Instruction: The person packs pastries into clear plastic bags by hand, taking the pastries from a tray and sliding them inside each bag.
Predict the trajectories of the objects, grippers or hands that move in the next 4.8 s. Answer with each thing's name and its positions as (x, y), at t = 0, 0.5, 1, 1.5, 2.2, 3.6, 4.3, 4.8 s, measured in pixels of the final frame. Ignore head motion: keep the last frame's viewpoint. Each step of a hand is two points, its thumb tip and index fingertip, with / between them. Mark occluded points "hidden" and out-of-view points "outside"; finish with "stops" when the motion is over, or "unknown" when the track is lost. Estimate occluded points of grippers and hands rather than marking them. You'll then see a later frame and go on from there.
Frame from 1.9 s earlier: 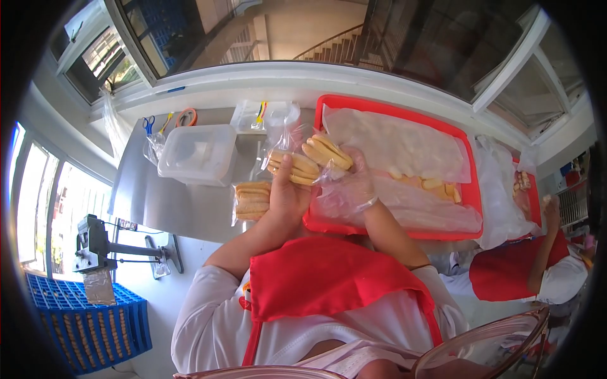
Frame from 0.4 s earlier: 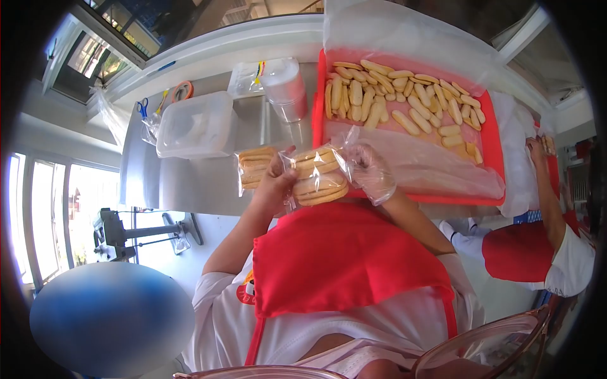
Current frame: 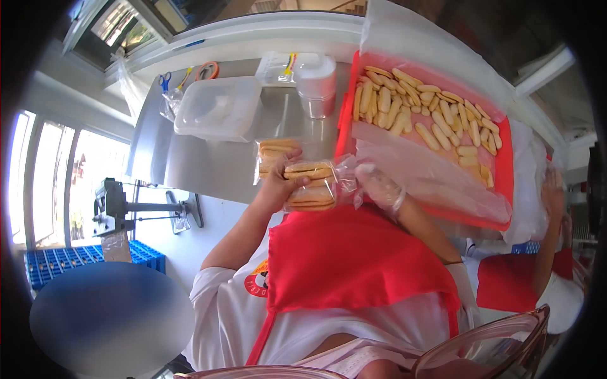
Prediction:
clear plastic bag of pastries: (314, 185) (283, 156) (279, 159) stops
bunch of pastries: (309, 171) (281, 144) (277, 144) (274, 143) hidden hidden hidden hidden
clear plastic bag: hidden hidden hidden hidden hidden (383, 151) (380, 143) (374, 135)
left hand: (309, 178)/(300, 151) (270, 152)/(262, 125) (284, 158)/(280, 144) (186, 107)/(178, 102) (292, 51)/(297, 48) (369, 154)/(367, 148) (362, 151)/(363, 149) (361, 146)/(362, 140)
right hand: (350, 176)/(344, 177) (291, 137)/(300, 141) (291, 142)/(296, 139) (441, 146)/(439, 139) (442, 150)/(438, 148) (440, 142)/(440, 128) (443, 136)/(448, 126) (437, 142)/(441, 124)

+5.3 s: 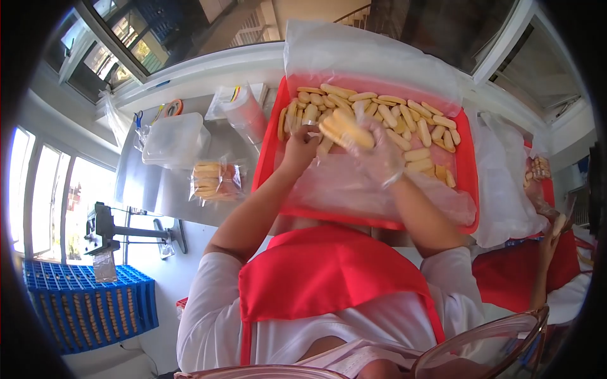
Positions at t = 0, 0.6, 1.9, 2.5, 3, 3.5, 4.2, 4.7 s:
clear plastic bag: (313, 114) (310, 132) (289, 147) (288, 145) (300, 162) (293, 157) stops
bunch of pastries: (345, 131) (331, 152) (274, 151) (280, 149) (289, 160) (283, 159) stops
bunch of pastries: hidden hidden hidden hidden hidden hidden (388, 129) (374, 108)
left hand: (316, 138)/(318, 133) (316, 147)/(322, 133) (338, 185)/(352, 174) (290, 147)/(291, 132) (292, 156)/(301, 151) (275, 151)/(289, 145) (275, 156)/(289, 151) (272, 157)/(284, 151)
right hand: (351, 149)/(358, 130) (336, 167)/(326, 151) (309, 152)/(294, 140) (302, 172)/(300, 145) (308, 174)/(301, 169) (393, 125)/(393, 117) (388, 137)/(395, 128) (371, 114)/(382, 110)

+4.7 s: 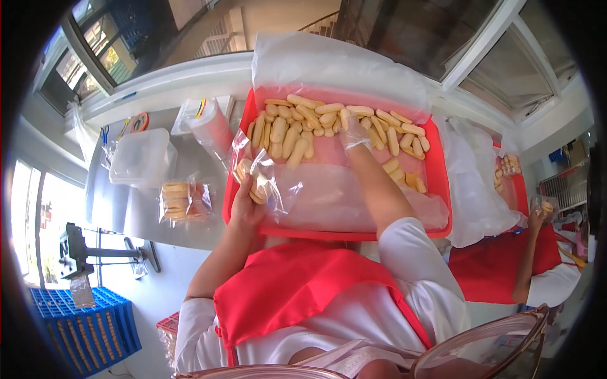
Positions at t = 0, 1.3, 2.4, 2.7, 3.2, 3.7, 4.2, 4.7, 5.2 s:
clear plastic bag: (263, 177) (225, 152) (253, 157) (260, 157) (291, 199) (296, 217) (290, 217) (287, 229) (284, 225)
bunch of pastries: (251, 181) (227, 169) (247, 170) (250, 171) (290, 223) (305, 235) (299, 233) (298, 237) (290, 240)
bunch of pastries: (343, 119) (340, 138) (287, 156) (275, 161) (300, 201) (296, 218) (283, 215) (278, 238) (271, 223)
left hand: (242, 175)/(254, 168) (220, 157)/(228, 149) (241, 158)/(248, 146) (241, 159)/(252, 143) (220, 180)/(255, 153) (280, 200)/(286, 195) (268, 182)/(276, 185) (270, 207)/(273, 200) (278, 227)/(266, 200)
right hand: (340, 126)/(351, 121) (340, 156)/(344, 131) (286, 170)/(301, 143) (284, 162)/(294, 141) (315, 194)/(307, 162) (313, 202)/(294, 184) (292, 198)/(274, 181) (287, 212)/(278, 209) (296, 218)/(283, 207)

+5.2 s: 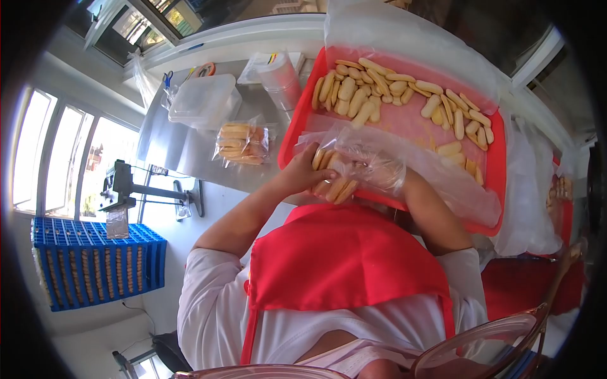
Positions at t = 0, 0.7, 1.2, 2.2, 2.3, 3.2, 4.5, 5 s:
clear plastic bag: (338, 172) (304, 169) (230, 133) (240, 135) stops
bunch of pastries: (340, 189) (300, 182) (217, 144) (213, 140) (213, 140) hidden hidden hidden
bunch of pastries: (325, 161) (286, 156) (199, 124) (196, 121) (196, 121) hidden hidden hidden
clear plastic bag: hidden hidden hidden hidden hidden (263, 90) (257, 104) (337, 135)
left hand: (332, 178)/(324, 149) (284, 163)/(287, 155) (216, 125)/(206, 111) (236, 81)/(230, 74) (262, 74)/(256, 67) (248, 91)/(251, 95) (240, 124)/(239, 125) (354, 159)/(349, 158)
right hand: (351, 169)/(341, 156) (324, 181)/(325, 158) (243, 128)/(244, 121) (372, 108)/(377, 107) (378, 111)/(381, 108) (371, 121)/(381, 115) (403, 121)/(406, 108) (439, 101)/(445, 95)

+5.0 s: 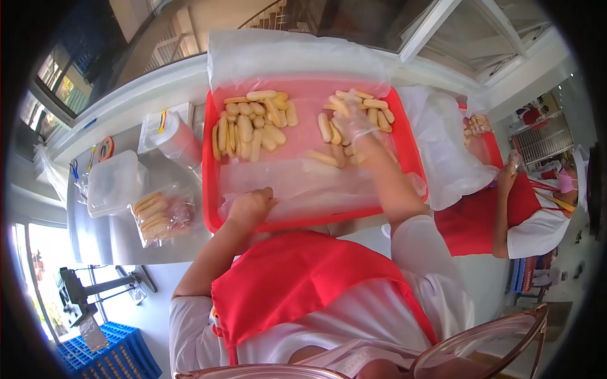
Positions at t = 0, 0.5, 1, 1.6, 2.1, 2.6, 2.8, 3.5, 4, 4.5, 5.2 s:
clear plastic bag: (249, 182) (244, 166) (241, 170) (240, 170) (242, 168) (242, 167) (241, 168) (242, 166) (250, 162) (291, 158) (251, 169)
bunch of pastries: hidden (315, 118) (313, 114) (313, 118) (310, 122) (309, 120) (310, 121) (307, 126) (299, 130) (304, 169) (247, 172)
left hand: (272, 198)/(267, 198) (258, 179)/(256, 179) (260, 180)/(258, 180) (260, 180)/(259, 180) (260, 178)/(258, 179) (259, 178)/(258, 180) (259, 179)/(258, 181) (259, 177)/(258, 181) (262, 171)/(261, 172) (283, 162)/(286, 161) (300, 183)/(309, 173)
right hand: (333, 113)/(337, 104) (320, 127)/(317, 106) (311, 118)/(312, 104) (315, 119)/(316, 106) (317, 128)/(314, 111) (318, 126)/(317, 113) (317, 130)/(319, 115) (312, 129)/(313, 112) (306, 140)/(308, 125) (317, 178)/(307, 160) (273, 179)/(262, 170)

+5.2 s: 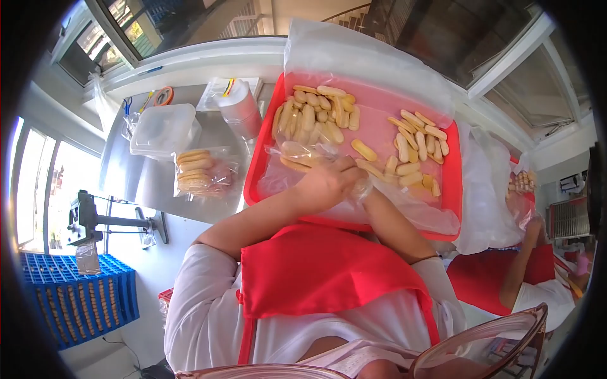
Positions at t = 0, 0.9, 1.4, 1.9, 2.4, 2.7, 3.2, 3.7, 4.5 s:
clear plastic bag: (305, 156) (299, 127) (275, 136) stops
bunch of pastries: (299, 158) (286, 136) (266, 140) stops
bunch of pastries: hidden hidden hidden (386, 147) (363, 142) (399, 136) (380, 136) (362, 144) (356, 143)
left hand: (350, 182)/(361, 175) (292, 134)/(294, 124) (262, 134)/(272, 128) (265, 137)/(273, 129) (265, 135)/(273, 130) (268, 134)/(274, 128) (270, 135)/(275, 128) (269, 135)/(274, 129) (265, 134)/(271, 129)
right hand: (322, 173)/(314, 161) (296, 158)/(294, 136) (385, 157)/(391, 151) (382, 152)/(388, 144) (361, 149)/(367, 144) (394, 143)/(403, 136) (382, 142)/(388, 134) (367, 150)/(362, 139) (356, 154)/(357, 142)

